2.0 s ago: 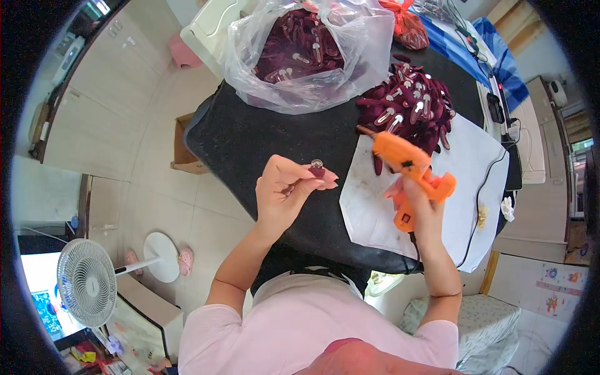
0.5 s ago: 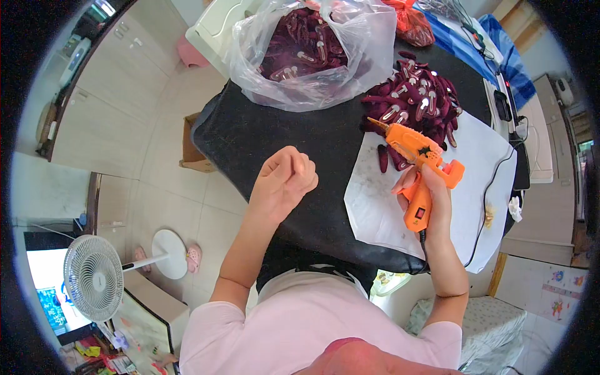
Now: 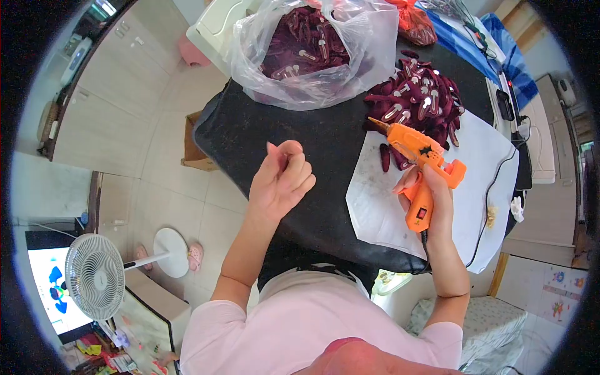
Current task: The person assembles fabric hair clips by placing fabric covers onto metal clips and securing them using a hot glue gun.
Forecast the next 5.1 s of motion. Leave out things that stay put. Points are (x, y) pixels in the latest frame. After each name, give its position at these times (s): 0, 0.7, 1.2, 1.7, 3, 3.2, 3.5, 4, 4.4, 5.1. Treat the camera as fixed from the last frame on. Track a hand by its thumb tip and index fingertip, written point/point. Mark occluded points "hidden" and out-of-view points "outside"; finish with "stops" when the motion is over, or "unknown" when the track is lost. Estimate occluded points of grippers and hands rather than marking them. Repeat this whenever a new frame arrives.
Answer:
orange hot glue gun: (422, 159) (430, 159) (475, 159) (464, 153) (427, 171) (421, 176) (411, 183) (394, 196) stops
maroon fabric hair clip: hidden hidden hidden hidden (348, 157) (339, 154) (328, 162) stops
left hand: (268, 143)/(296, 148) (322, 153)/(332, 133) (374, 38)/(367, 25) (320, 59)/(308, 54) (342, 164)/(344, 143) (342, 166)/(339, 139) (326, 162)/(325, 152) (328, 169)/(329, 167) stops
right hand: (429, 166)/(412, 181) (442, 164)/(423, 180) (487, 171)/(463, 180) (474, 164)/(454, 176) (423, 186)/(409, 176) (418, 193)/(403, 184) (402, 202)/(394, 184) (384, 217)/(379, 195) stops

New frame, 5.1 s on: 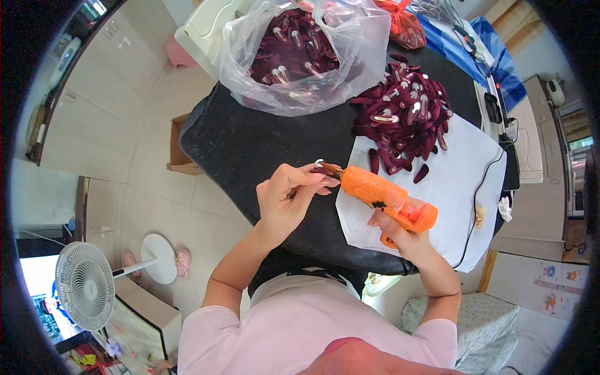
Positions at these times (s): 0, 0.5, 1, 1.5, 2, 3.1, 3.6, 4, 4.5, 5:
orange hot glue gun: (385, 199) (385, 199) (434, 160) (434, 159) (431, 159) (424, 158) (421, 159) (420, 159) (411, 182) (397, 183)
maroon fabric hair clip: (317, 170) (316, 169) (313, 170) (314, 173) (305, 172) (274, 151) (282, 155) (289, 159) (346, 196) (356, 211)
left hand: (319, 180)/(318, 176) (316, 179)/(315, 175) (313, 179)/(309, 174) (313, 169)/(317, 167) (292, 161)/(311, 180) (263, 139)/(292, 119) (265, 148)/(284, 120) (273, 148)/(280, 116) (337, 183)/(357, 162) (347, 185)/(368, 178)
right hand: (376, 220)/(372, 201) (376, 221)/(372, 202) (434, 171)/(416, 172) (441, 163)/(422, 173) (438, 165)/(418, 175) (432, 165)/(412, 175) (428, 164)/(410, 176) (427, 165)/(408, 176) (377, 204)/(389, 184) (373, 208)/(386, 194)

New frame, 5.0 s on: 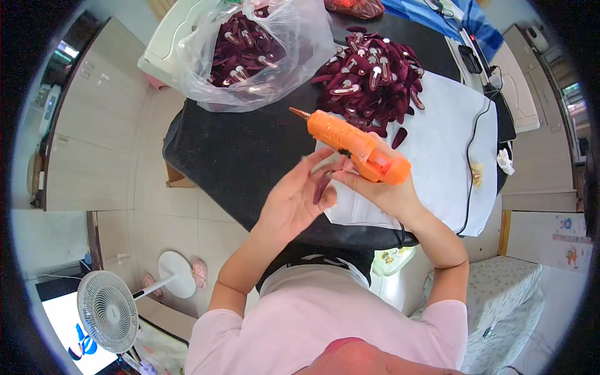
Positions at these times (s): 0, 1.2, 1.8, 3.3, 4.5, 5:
orange hot glue gun: (358, 149) (359, 136) (357, 139) (348, 145) (375, 125) (370, 127)
left hand: (306, 161)/(331, 151) (317, 169)/(324, 165) (319, 169)/(328, 166) (323, 177)/(328, 168) (318, 170)/(325, 165) (314, 171)/(321, 166)
right hand: (338, 180)/(348, 162) (341, 165)/(347, 147) (339, 167)/(344, 149) (333, 169)/(338, 154) (349, 149)/(361, 142) (346, 151)/(355, 143)

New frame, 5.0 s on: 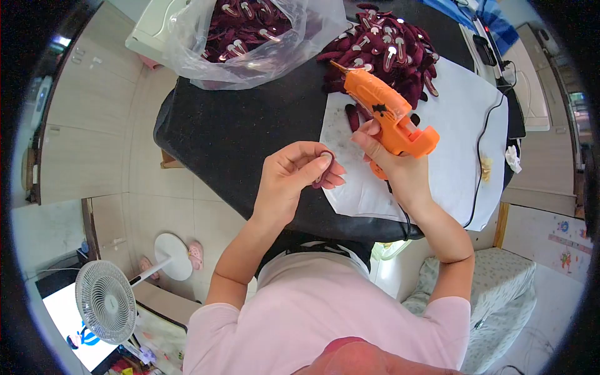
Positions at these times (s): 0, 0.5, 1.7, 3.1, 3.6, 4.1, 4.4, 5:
orange hot glue gun: (387, 113) (387, 113) (382, 118) (367, 130) (365, 131) (363, 131) stops
maroon fabric hair clip: (323, 168) (322, 149) (330, 162) hidden hidden hidden hidden hidden
left hand: (321, 159)/(329, 152) (322, 156)/(323, 128) (320, 167)/(309, 126) (202, 99)/(214, 107) (185, 108)/(189, 121) (174, 101)/(168, 106) (174, 106)/(171, 87) (105, 134)/(118, 84)
right hand: (358, 139)/(369, 129) (359, 137)/(369, 129) (355, 146)/(365, 134) (347, 165)/(348, 151) stops

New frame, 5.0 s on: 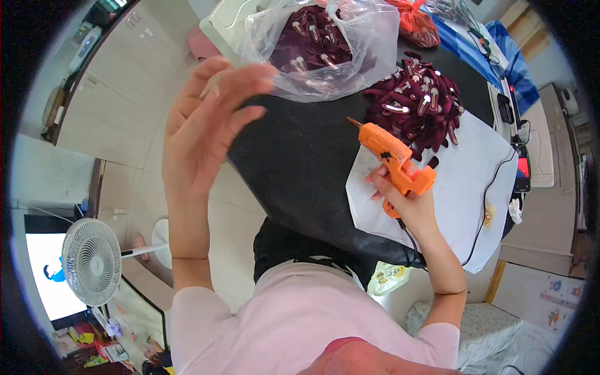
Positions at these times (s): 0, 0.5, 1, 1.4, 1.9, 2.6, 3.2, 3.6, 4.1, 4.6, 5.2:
orange hot glue gun: (395, 158) (385, 135) (394, 150) (398, 154) (400, 165) (407, 165) (420, 160) (416, 171) (398, 184) (391, 187) (403, 177)
maroon fabric hair clip: hidden hidden hidden hidden hidden hidden (332, 66) (333, 159) (314, 152) (325, 157) (324, 155)
left hand: (212, 84)/(227, 52) (311, 298)/(446, 211) (373, 303)/(487, 247) (313, 41)/(323, 19) (338, 61)/(323, 59) (325, 53)/(317, 51) (330, 69)/(331, 59) (334, 159)/(335, 142) (316, 160)/(308, 141) (320, 165)/(320, 159) (325, 166)/(329, 157)
right hand: (377, 181)/(379, 170) (386, 184)/(390, 166) (388, 184)/(396, 158) (379, 184)/(382, 154) (383, 184)/(378, 163) (391, 185)/(388, 173) (406, 175)/(400, 164) (407, 187)/(398, 172) (389, 203)/(382, 176) (383, 206)/(377, 183) (402, 194)/(388, 188)

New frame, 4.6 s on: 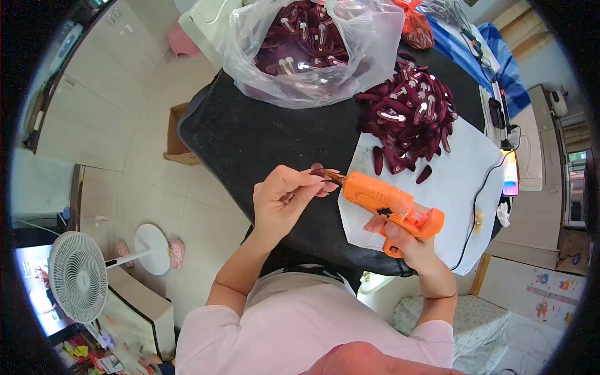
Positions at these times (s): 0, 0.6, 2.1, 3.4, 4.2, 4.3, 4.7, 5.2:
orange hot glue gun: (390, 206) (404, 198) (388, 207) (390, 205) (461, 165) (476, 167) (459, 164) (453, 164)
maroon fabric hair clip: (321, 175) (319, 173) (320, 176) (317, 175) (317, 176) (318, 178) (315, 179) (303, 177)
left hand: (315, 184)/(316, 178) (320, 185)/(325, 176) (322, 188)/(325, 182) (318, 187)/(321, 183) (318, 187)/(320, 185) (319, 189)/(321, 183) (317, 182)/(319, 174) (290, 167)/(312, 181)
right hand: (381, 227)/(375, 202) (403, 218)/(386, 207) (381, 229)/(380, 228) (383, 227)/(379, 216) (462, 174)/(444, 174) (482, 171)/(463, 167) (471, 166)/(453, 166) (462, 165)/(445, 161)

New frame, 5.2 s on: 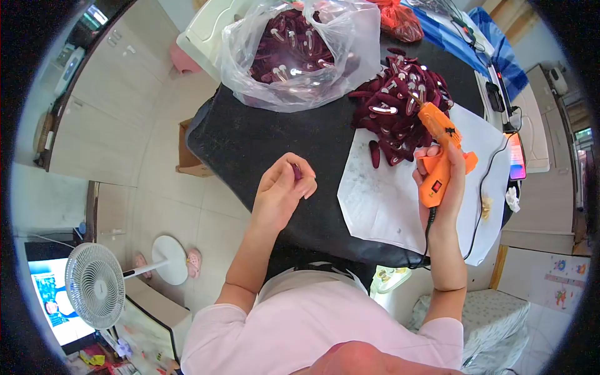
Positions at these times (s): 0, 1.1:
orange hot glue gun: (444, 147) (432, 144)
maroon fabric hair clip: (296, 172) (248, 164)
left hand: (283, 163)/(306, 175) (245, 151)/(275, 122)
right hand: (454, 147)/(437, 145) (442, 146)/(426, 155)

